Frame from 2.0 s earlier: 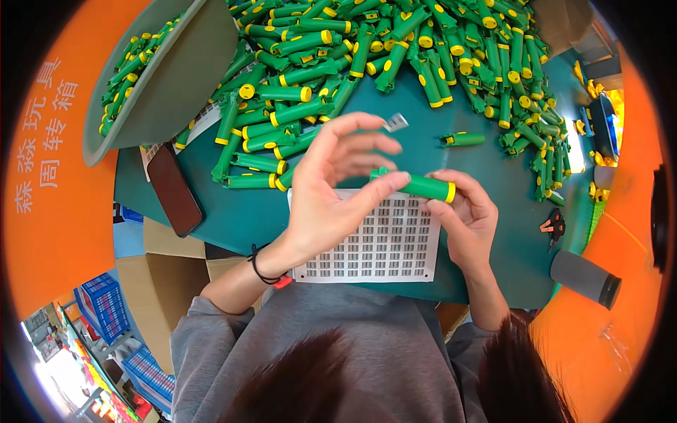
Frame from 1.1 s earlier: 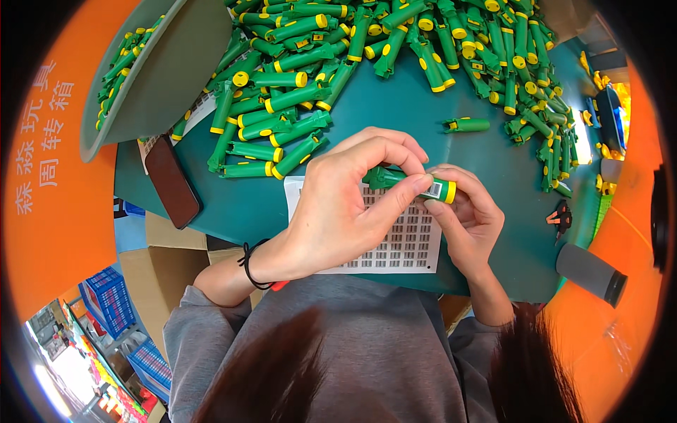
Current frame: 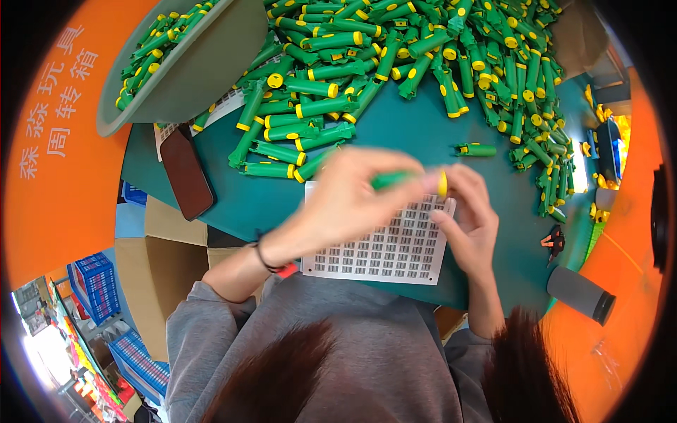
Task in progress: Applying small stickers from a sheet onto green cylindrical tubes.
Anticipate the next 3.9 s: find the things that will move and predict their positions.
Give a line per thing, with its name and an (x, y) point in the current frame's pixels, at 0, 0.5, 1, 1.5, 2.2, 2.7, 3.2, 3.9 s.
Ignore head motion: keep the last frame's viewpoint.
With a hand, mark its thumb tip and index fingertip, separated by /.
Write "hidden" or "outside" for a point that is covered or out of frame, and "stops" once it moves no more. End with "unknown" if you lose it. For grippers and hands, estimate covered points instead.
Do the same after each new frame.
small barcode sticker: hidden hidden hidden hidden hidden hidden (401, 187) (400, 159)
heap of green tubes: (516, 85) (516, 85) (516, 85) (516, 85) (502, 119) (489, 118) (476, 125) (483, 124)
left hand: (404, 175)/(407, 168) (399, 194)/(409, 174) (406, 208)/(418, 193) (411, 200)/(415, 192) (404, 194)/(405, 184) (402, 185)/(404, 182) (393, 182)/(395, 179) (389, 160)/(387, 154)
right hand: (433, 215)/(441, 176) (435, 205)/(439, 200) (433, 204)/(433, 203) (441, 199)/(442, 198) (497, 110)/(516, 107) (575, 141)/(574, 141) (522, 108)/(520, 95) (466, 217)/(469, 189)

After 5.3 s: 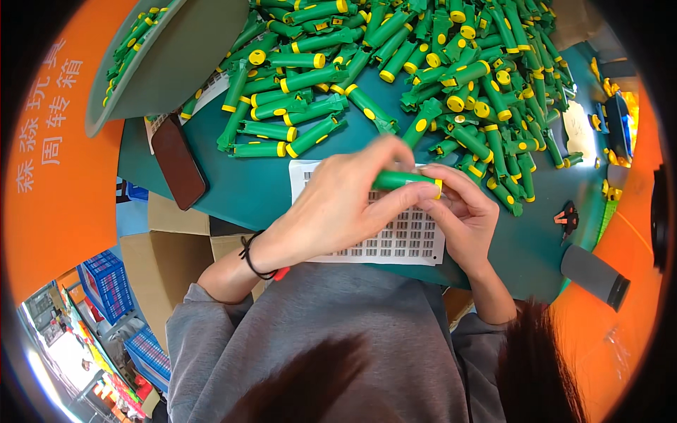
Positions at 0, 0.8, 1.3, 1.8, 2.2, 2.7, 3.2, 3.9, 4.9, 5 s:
green tube with yellow cap: (420, 125) (420, 125) (420, 125) (420, 125) (420, 125) (430, 142) (426, 158) (433, 182) (416, 189) (411, 186)
small barcode sticker: hidden hidden (441, 173) (437, 182) (437, 185) (397, 139) (417, 123) (445, 183) (429, 188) (430, 183)
left hand: (409, 178)/(403, 172) (419, 177)/(414, 174) (175, 39)/(157, 23) (416, 195)/(428, 181) (417, 193)/(431, 179) (388, 148)/(384, 135) (410, 183)/(397, 111) (431, 183)/(430, 176) (430, 178)/(430, 172) (431, 174)/(430, 181)
right hand: (419, 204)/(423, 168) (418, 192)/(426, 152) (452, 179)/(454, 158) (443, 189)/(449, 177) (446, 188)/(451, 177) (443, 169)/(429, 145) (445, 193)/(455, 162) (437, 200)/(449, 161) (431, 203)/(437, 168) (430, 202)/(436, 165)

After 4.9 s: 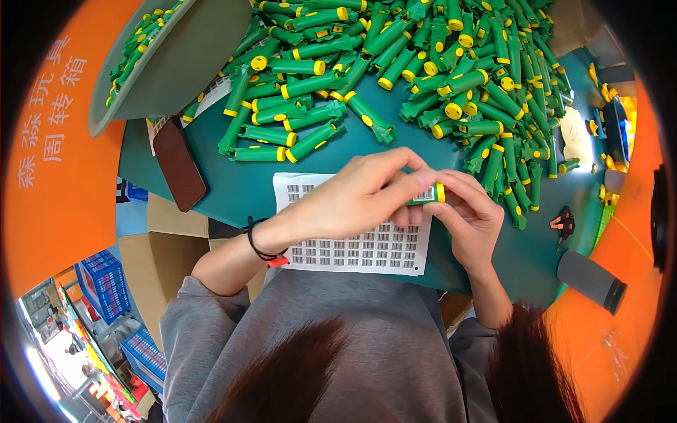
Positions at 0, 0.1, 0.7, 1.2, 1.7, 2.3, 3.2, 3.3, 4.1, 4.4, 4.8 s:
white barcode sticker sheet: (354, 226) (354, 226) (350, 223) (389, 218) (392, 221) (392, 224) (392, 216) (390, 214) (382, 228) (389, 226) (389, 233)
green tube with yellow cap: (410, 195) (409, 191) (81, 65) hidden hidden hidden hidden hidden hidden hidden hidden
left hand: (425, 184)/(425, 178) (426, 180)/(425, 187) (83, 52)/(85, 47) (358, 192)/(359, 150) (332, 187)/(333, 174) (339, 185)/(340, 178) (342, 184)/(346, 176) (340, 182)/(344, 173) (325, 199)/(309, 154) (329, 209)/(324, 158) (343, 209)/(347, 185)
right hand: (427, 208)/(433, 174) (426, 207)/(432, 171) (421, 201)/(432, 174) (463, 189)/(465, 169) (430, 201)/(442, 164) (470, 206)/(480, 189) (471, 201)/(479, 182) (472, 203)/(482, 184) (474, 206)/(487, 186) (451, 220)/(458, 193) (457, 219)/(460, 210)

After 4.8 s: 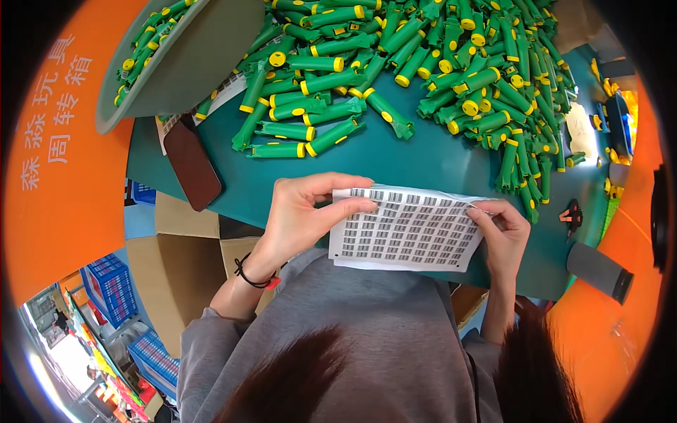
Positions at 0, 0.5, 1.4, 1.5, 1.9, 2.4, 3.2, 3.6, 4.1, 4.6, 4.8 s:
green tube with yellow cap: (388, 113) (388, 113) (388, 113) (388, 113) (388, 113) (388, 113) (388, 113) (388, 113) (388, 113) (384, 109) (423, 113)
small barcode sticker: hidden hidden hidden hidden hidden hidden hidden (458, 162) (403, 184) (337, 122) (344, 116)
left hand: (363, 205)/(366, 181) (372, 189)/(369, 179) (370, 181)/(368, 170) stops
right hand: (472, 213)/(475, 205) (436, 205)/(442, 177) (417, 183)/(410, 165) (412, 187)/(405, 170) (405, 189)/(394, 167) (432, 183)/(428, 161) (458, 184)/(458, 164) (483, 171)/(454, 160) (426, 185)/(401, 190) (387, 116)/(393, 95) (413, 125)/(420, 101)

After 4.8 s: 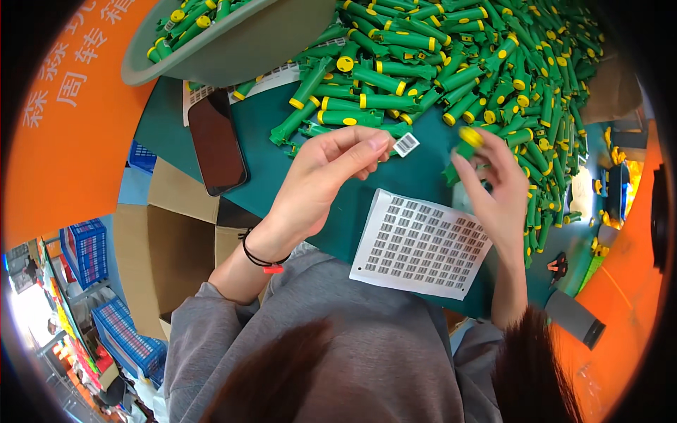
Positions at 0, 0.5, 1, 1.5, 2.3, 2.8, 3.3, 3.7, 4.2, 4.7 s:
green tube with yellow cap: (463, 154) (459, 210) (459, 213) (460, 214) (454, 215) hidden hidden hidden hidden hidden
green tube with yellow cap: (396, 131) (396, 131) (396, 131) (396, 131) (396, 131) (396, 131) (396, 131) (381, 148) (437, 189) (457, 196)
small barcode sticker: (406, 144) (479, 218) (481, 223) (479, 222) (462, 217) hidden hidden hidden hidden hidden
small barcode sticker: hidden hidden hidden hidden hidden hidden hidden (337, 141) (440, 164) (457, 158)
left hand: (382, 138)/(393, 148) (464, 215)/(464, 203) (467, 217)/(463, 208) (462, 215)/(460, 206) (478, 207)/(453, 225) (284, 35)/(281, 8) (369, 215)/(385, 207) (339, 163)/(323, 135) (428, 212)/(424, 157) (447, 214)/(450, 162)
right hand: (453, 164)/(462, 143) (455, 231)/(470, 202) (457, 237)/(479, 207) (458, 237)/(477, 206) (455, 233)/(479, 185) (424, 213)/(429, 199) (420, 207)/(425, 192) (382, 175)/(370, 152) (431, 224)/(448, 187) (457, 221)/(470, 188)

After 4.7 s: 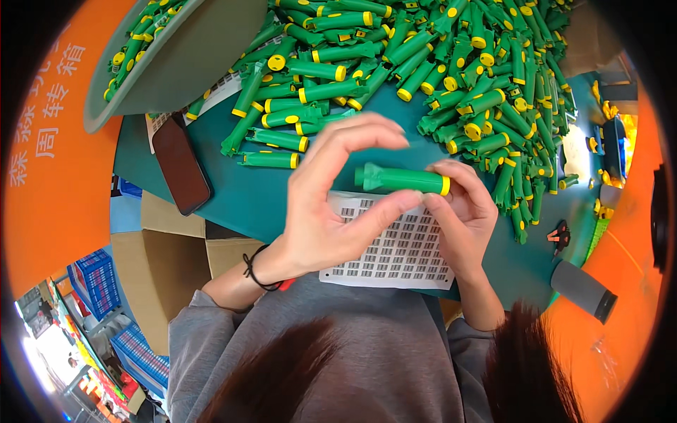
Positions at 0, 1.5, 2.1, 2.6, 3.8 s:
green tube with yellow cap: (403, 180) (390, 188) hidden hidden hidden
left hand: (405, 200)/(396, 142) (408, 184)/(402, 193) (355, 194)/(361, 180) (342, 205)/(357, 192) (352, 203)/(364, 190)
right hand: (425, 204)/(433, 166) (408, 207)/(417, 166) (393, 209)/(398, 189) (391, 204)/(393, 188) (396, 198)/(397, 183)

